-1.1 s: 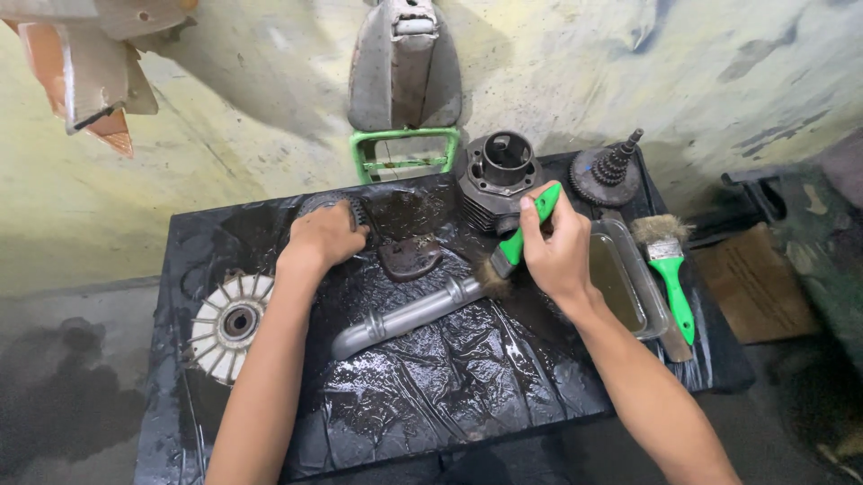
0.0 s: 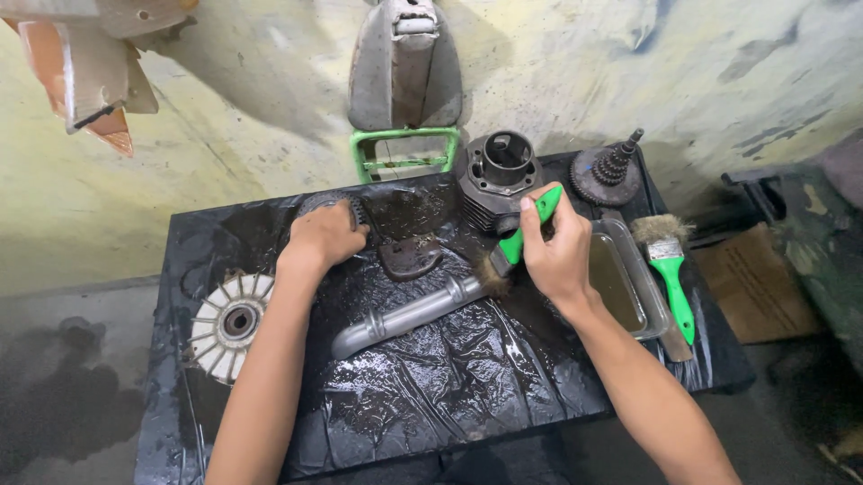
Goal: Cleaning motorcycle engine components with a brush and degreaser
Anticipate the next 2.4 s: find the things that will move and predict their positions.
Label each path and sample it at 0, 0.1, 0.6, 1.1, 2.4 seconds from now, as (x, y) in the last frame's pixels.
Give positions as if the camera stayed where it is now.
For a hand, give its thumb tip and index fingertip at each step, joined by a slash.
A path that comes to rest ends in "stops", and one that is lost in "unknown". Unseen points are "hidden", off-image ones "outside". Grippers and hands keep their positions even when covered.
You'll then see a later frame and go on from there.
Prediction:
green-handled brush with dirty bristles: (519, 240) (520, 239) (519, 240) (519, 239) (501, 271)
right hand: (529, 202)/(525, 210) (529, 203)/(528, 212) (530, 203)/(527, 210) (528, 202)/(524, 211) (460, 319)/(443, 275)

